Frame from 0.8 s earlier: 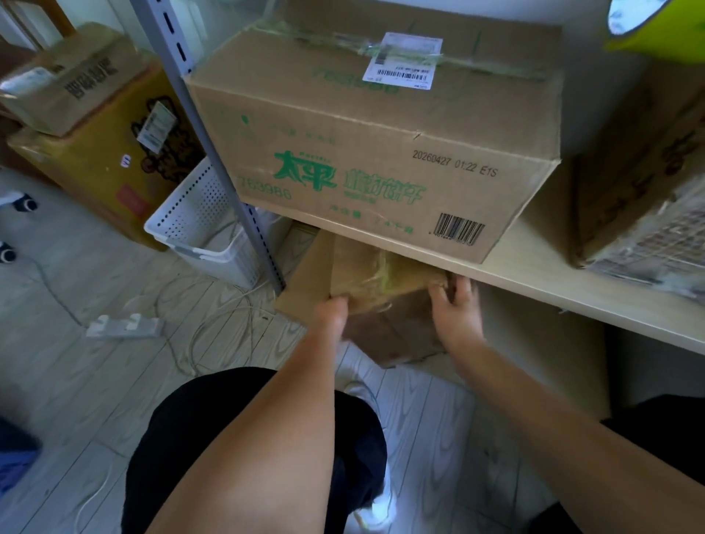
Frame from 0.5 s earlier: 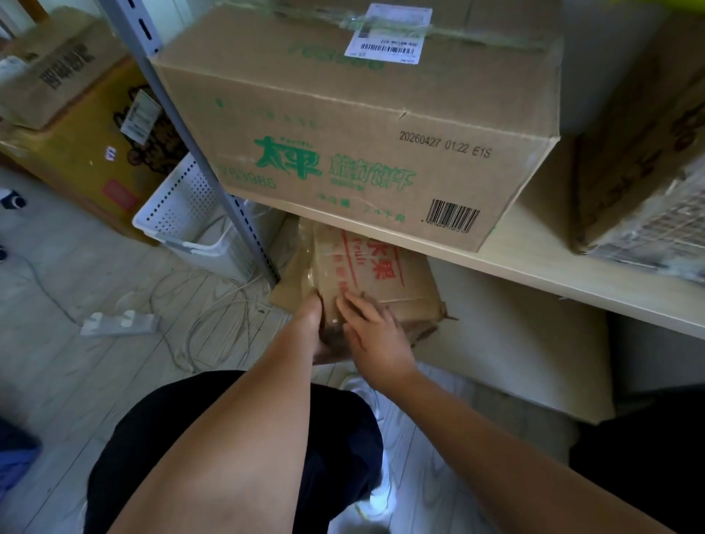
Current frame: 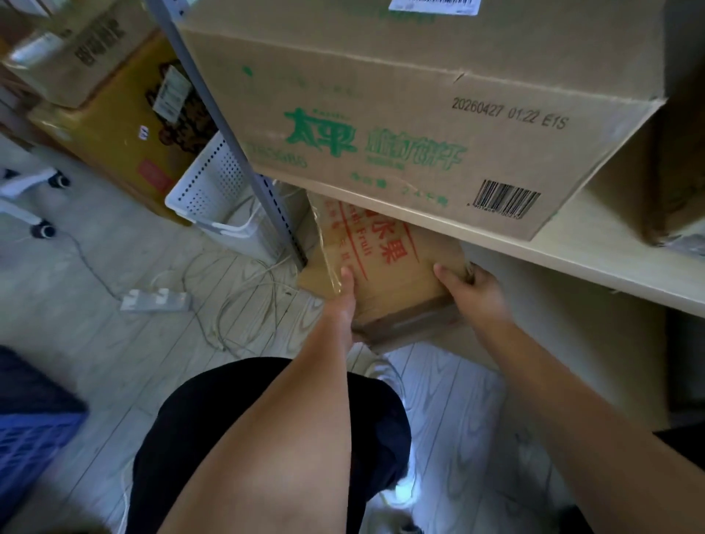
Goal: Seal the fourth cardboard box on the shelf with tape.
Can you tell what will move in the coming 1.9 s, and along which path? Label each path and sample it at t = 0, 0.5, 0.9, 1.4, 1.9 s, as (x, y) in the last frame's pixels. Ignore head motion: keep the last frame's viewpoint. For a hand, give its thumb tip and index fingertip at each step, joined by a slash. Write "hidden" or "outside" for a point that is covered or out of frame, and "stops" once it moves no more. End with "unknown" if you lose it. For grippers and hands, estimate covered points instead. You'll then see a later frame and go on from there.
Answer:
small cardboard box with red print: (391, 270) (442, 285) (408, 278) (361, 257) (362, 262)
left hand: (348, 263)/(358, 295) (384, 265)/(400, 300) (357, 268)/(352, 283) (367, 279)/(329, 278) (346, 294)/(319, 281)
right hand: (435, 262)/(446, 265) (398, 335)/(375, 308) (442, 296)/(464, 283) (393, 280)/(419, 269) (392, 299)/(412, 285)

